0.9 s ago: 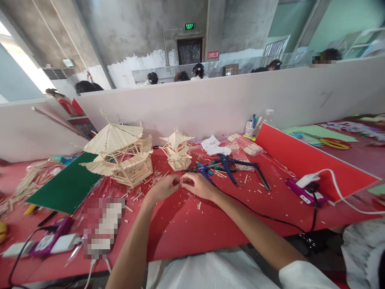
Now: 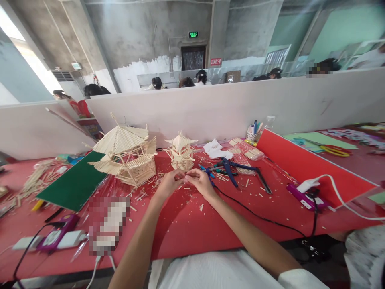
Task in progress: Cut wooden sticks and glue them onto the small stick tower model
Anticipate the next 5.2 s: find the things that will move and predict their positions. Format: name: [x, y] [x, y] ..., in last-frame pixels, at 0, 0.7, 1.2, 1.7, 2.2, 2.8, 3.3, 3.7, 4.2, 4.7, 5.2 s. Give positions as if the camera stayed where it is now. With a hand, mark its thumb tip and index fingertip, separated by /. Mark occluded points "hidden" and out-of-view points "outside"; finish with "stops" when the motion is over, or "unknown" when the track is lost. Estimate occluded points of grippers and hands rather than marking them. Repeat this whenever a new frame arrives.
left hand: [187, 180]/[185, 180] [189, 185]/[191, 176] [189, 186]/[190, 178] [180, 186]/[183, 185] [186, 176]/[187, 177] [191, 178]/[190, 176] [190, 181]/[194, 171] [189, 179]/[193, 173] [190, 180]/[194, 174] [192, 180]/[195, 173] [190, 179]/[192, 176]
right hand: [185, 177]/[187, 175] [189, 178]/[192, 173] [188, 181]/[189, 174] [189, 177]/[193, 175] [188, 178]/[190, 174] [188, 177]/[190, 173] [191, 175]/[193, 170] [191, 175]/[193, 170] [191, 176]/[193, 170] [190, 175]/[191, 171] [190, 175]/[191, 172]

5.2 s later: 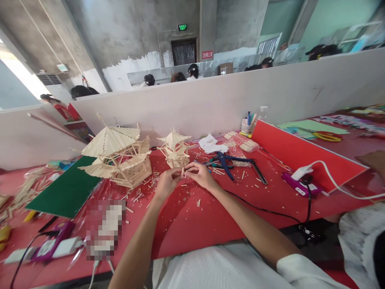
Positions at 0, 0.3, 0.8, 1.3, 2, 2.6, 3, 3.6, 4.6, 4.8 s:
navy blue cutting pliers: [222, 158] [222, 158] [222, 158] [222, 158] [222, 158] [222, 158] [222, 158] [223, 161] [195, 173] [193, 174]
left hand: [185, 177]/[187, 173] [178, 176]/[178, 178] [187, 181]/[185, 175] [184, 184]/[185, 178] [187, 181]/[185, 177] [184, 181]/[185, 177] [182, 179]/[182, 177] [182, 179]/[180, 179] [184, 177]/[178, 171] [185, 179]/[179, 171]
right hand: [184, 173]/[186, 169] [180, 186]/[181, 186] [183, 174]/[183, 173] [182, 179]/[181, 177] [183, 178]/[183, 175] [184, 176]/[183, 175] [188, 170]/[187, 167] [219, 167]/[225, 155] [198, 179]/[192, 171] [197, 178]/[190, 173]

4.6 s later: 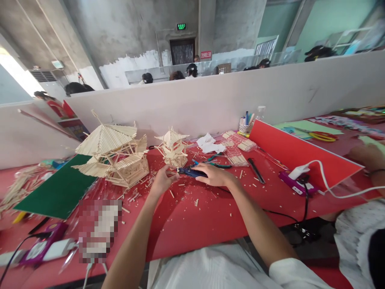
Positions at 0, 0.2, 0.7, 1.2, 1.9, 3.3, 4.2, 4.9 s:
small bunch of short wooden sticks: [178, 173] [178, 174] [179, 176] [178, 177] [176, 177] [176, 176] [173, 193] [182, 195]
left hand: [181, 176]/[176, 171] [183, 178]/[176, 170] [183, 179]/[177, 170] [181, 180]/[176, 171] [181, 180]/[175, 172] [180, 180]/[176, 171] [172, 194]/[177, 196] [181, 196]/[181, 196]
right hand: [196, 178]/[190, 170] [195, 177]/[187, 172] [195, 176]/[189, 171] [195, 177]/[188, 173] [191, 177]/[187, 176] [188, 177]/[193, 176] [192, 169]/[194, 172] [191, 170]/[194, 172]

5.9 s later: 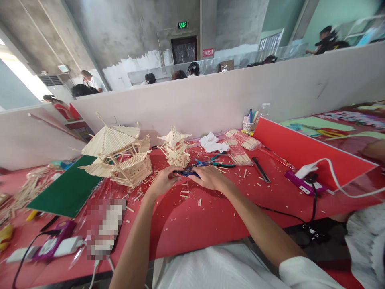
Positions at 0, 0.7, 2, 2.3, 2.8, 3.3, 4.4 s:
navy blue cutting pliers: [186, 173] [185, 173] [189, 172] [197, 164] [219, 156] [220, 157] [220, 159]
thin wooden stick: [174, 175] [175, 175] [178, 172] [176, 174] [184, 186] [186, 188] hidden
left hand: [181, 177]/[184, 170] [180, 178]/[183, 171] [175, 172]/[179, 171] [176, 176]/[180, 175] [186, 188]/[190, 189] [184, 186]/[188, 187] [165, 177]/[166, 177]
right hand: [190, 176]/[194, 175] [189, 176]/[196, 176] [189, 175]/[198, 175] [198, 167]/[205, 165] [216, 160]/[226, 154] [211, 156]/[211, 154] [184, 196]/[181, 197]

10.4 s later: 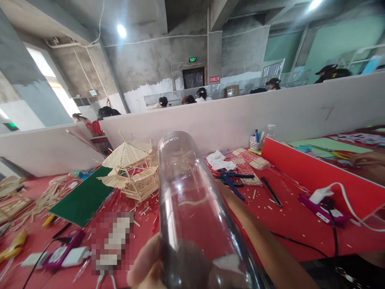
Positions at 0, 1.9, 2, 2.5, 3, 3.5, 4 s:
clear water bottle with black lid: hidden [80, 218] [79, 212] [82, 208] [87, 206] stops

